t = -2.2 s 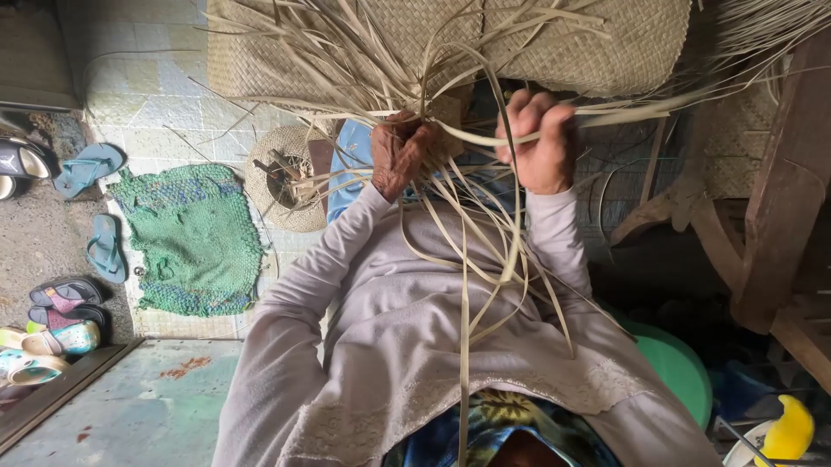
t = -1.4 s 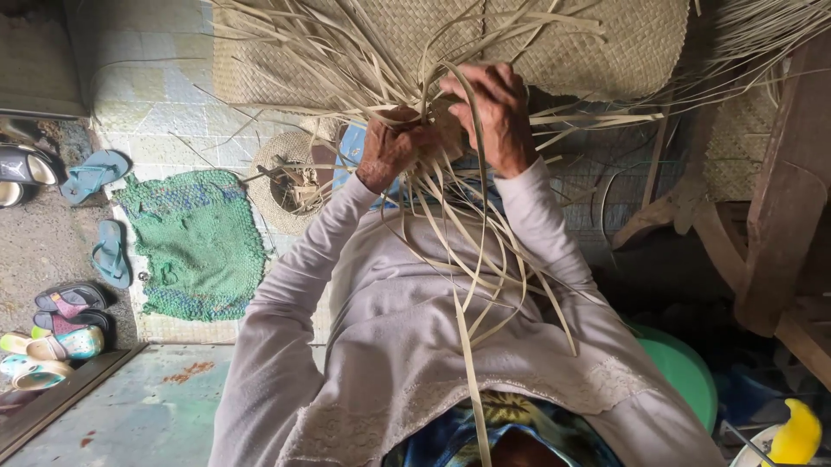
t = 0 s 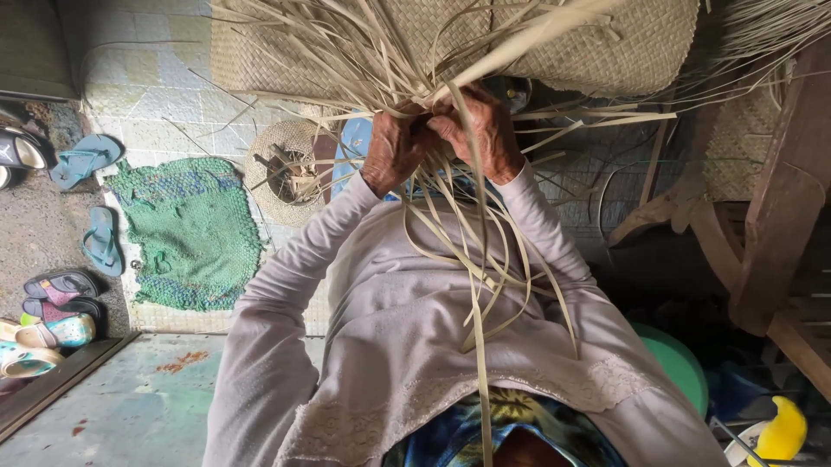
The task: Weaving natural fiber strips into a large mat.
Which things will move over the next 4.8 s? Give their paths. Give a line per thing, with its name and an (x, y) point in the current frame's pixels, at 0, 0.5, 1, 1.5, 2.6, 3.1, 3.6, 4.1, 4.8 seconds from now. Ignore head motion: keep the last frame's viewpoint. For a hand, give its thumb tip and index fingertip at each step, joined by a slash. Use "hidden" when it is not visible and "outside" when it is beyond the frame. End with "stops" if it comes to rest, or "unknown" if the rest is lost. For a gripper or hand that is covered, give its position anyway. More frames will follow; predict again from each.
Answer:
partly woven fiber piece with loose strips: (426, 109) (428, 113) (429, 113) (431, 114) (440, 122) (431, 118) (435, 120) (436, 123) (429, 117)
left hand: (420, 127)/(441, 114) (436, 127)/(436, 130) (435, 126)/(440, 135) (441, 128)/(412, 138) (447, 133)/(445, 143) (429, 128)/(438, 124) (435, 136)/(440, 133) (452, 127)/(442, 146) (447, 126)/(422, 113)
right hand: (426, 116)/(441, 112) (488, 78)/(484, 77) (443, 110)/(443, 117) (441, 115)/(443, 111) (455, 117)/(462, 123) (456, 113)/(455, 115) (443, 107)/(439, 99) (447, 83)/(446, 88) (441, 128)/(442, 114)

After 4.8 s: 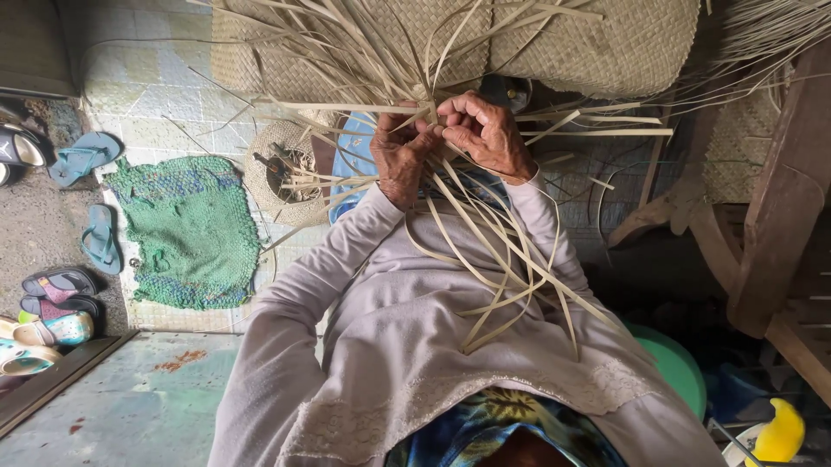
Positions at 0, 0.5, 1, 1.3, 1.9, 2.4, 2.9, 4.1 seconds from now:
partly woven fiber piece with loose strips: (430, 117) (431, 117) (431, 119) (432, 121) (429, 117) (430, 109) (428, 111) (413, 120)
left hand: (447, 125)/(422, 113) (433, 129)/(430, 142) (447, 130)/(444, 137) (432, 129)/(432, 133) (439, 148)/(425, 131) (426, 99)/(416, 95) (432, 113)/(430, 124) (418, 128)/(411, 141)
right hand: (442, 128)/(443, 113) (437, 114)/(434, 122) (443, 121)/(444, 118) (445, 121)/(449, 121) (497, 92)/(477, 109) (494, 98)/(476, 113) (437, 147)/(428, 143) (428, 110)/(418, 108)

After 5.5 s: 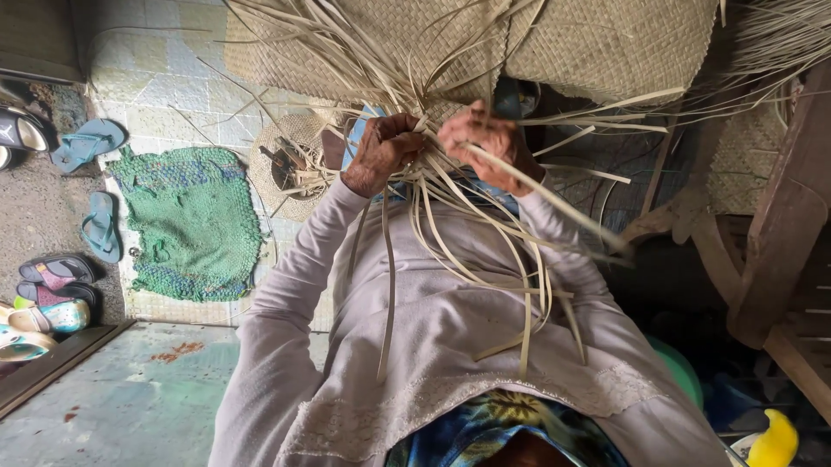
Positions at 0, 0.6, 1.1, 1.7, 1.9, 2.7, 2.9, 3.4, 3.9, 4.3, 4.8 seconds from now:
partly woven fiber piece with loose strips: (425, 125) (428, 86) (445, 36) outside outside outside outside outside outside outside outside
left hand: (429, 136)/(429, 145) (423, 74)/(424, 95) unknown
right hand: (443, 148)/(445, 150) (507, 185)/(494, 125) (474, 146)/(482, 103) (547, 60)/(552, 11) (614, 34)/outside (496, 61)/(522, 17) (495, 82)/(532, 9) (541, 83)/(579, 6) (528, 49)/outside (467, 43)/outside (501, 38)/(517, 41)

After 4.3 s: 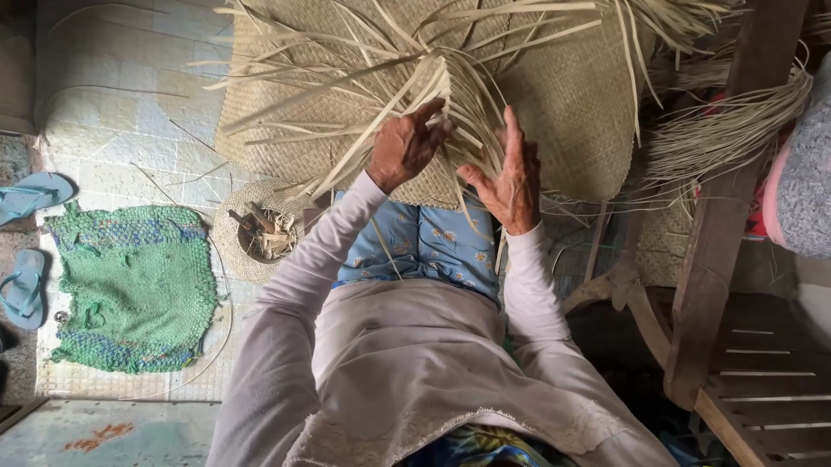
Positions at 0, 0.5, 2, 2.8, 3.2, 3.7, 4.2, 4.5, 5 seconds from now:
left hand: (446, 125)/(444, 109) (395, 126)/(386, 116) (440, 125)/(443, 121) (437, 125)/(437, 120) (437, 126)/(439, 126) (439, 133)/(442, 129) (443, 137)/(441, 136) (442, 134)/(438, 134) (444, 143)/(441, 131)
right hand: (460, 169)/(511, 110) (479, 154)/(491, 156) (477, 166)/(488, 165) (485, 185)/(502, 147) (468, 165)/(465, 151) (462, 150)/(466, 154) (458, 121)/(453, 132) (510, 118)/(487, 124) (450, 143)/(453, 137)

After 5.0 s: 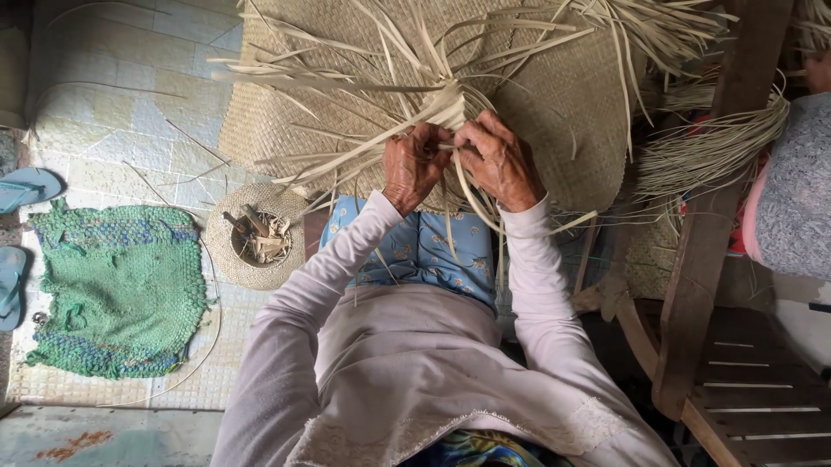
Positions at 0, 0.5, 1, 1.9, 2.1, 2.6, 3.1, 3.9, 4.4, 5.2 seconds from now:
left hand: (450, 152)/(448, 140) (451, 146)/(449, 151) (436, 147)/(433, 138) (436, 134)/(439, 139) (436, 138)/(439, 134) (449, 145)/(453, 139) (447, 140)/(453, 144) (455, 145)/(455, 152) (460, 152)/(458, 150) (454, 134)/(451, 122)
right hand: (457, 152)/(460, 145) (553, 178)/(532, 178) (465, 192)/(453, 184) (451, 129)/(453, 137) (452, 129)/(456, 136) (460, 131)/(461, 137) (461, 153)/(464, 159) (472, 165)/(473, 169) (527, 149)/(511, 138) (465, 146)/(463, 128)

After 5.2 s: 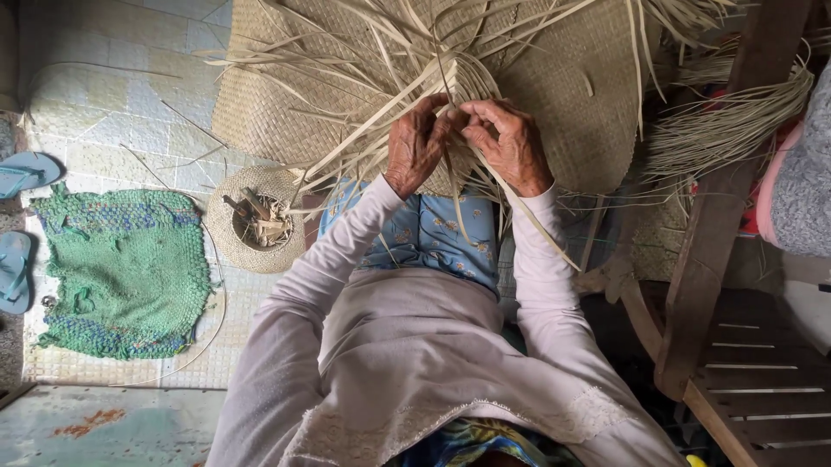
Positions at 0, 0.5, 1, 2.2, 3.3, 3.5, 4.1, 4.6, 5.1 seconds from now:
partly woven fiber piece with loose strips: (448, 91) (453, 87) (462, 94) (456, 98) (455, 102) (454, 101) (457, 103) stops
left hand: (452, 112)/(450, 99) (455, 110)/(444, 103) (459, 133)/(455, 118) (446, 106)/(447, 110) (444, 139)/(455, 141) (453, 132)/(455, 141) (458, 123)/(455, 137) (459, 124)/(452, 137) (464, 135)/(456, 142)
right hand: (463, 126)/(462, 106) (469, 125)/(468, 114) (469, 130)/(477, 127) (461, 138)/(471, 135) (461, 120)/(474, 120) (464, 130)/(472, 128) (486, 134)/(486, 139) (478, 149)/(483, 155) (468, 118)/(469, 129)

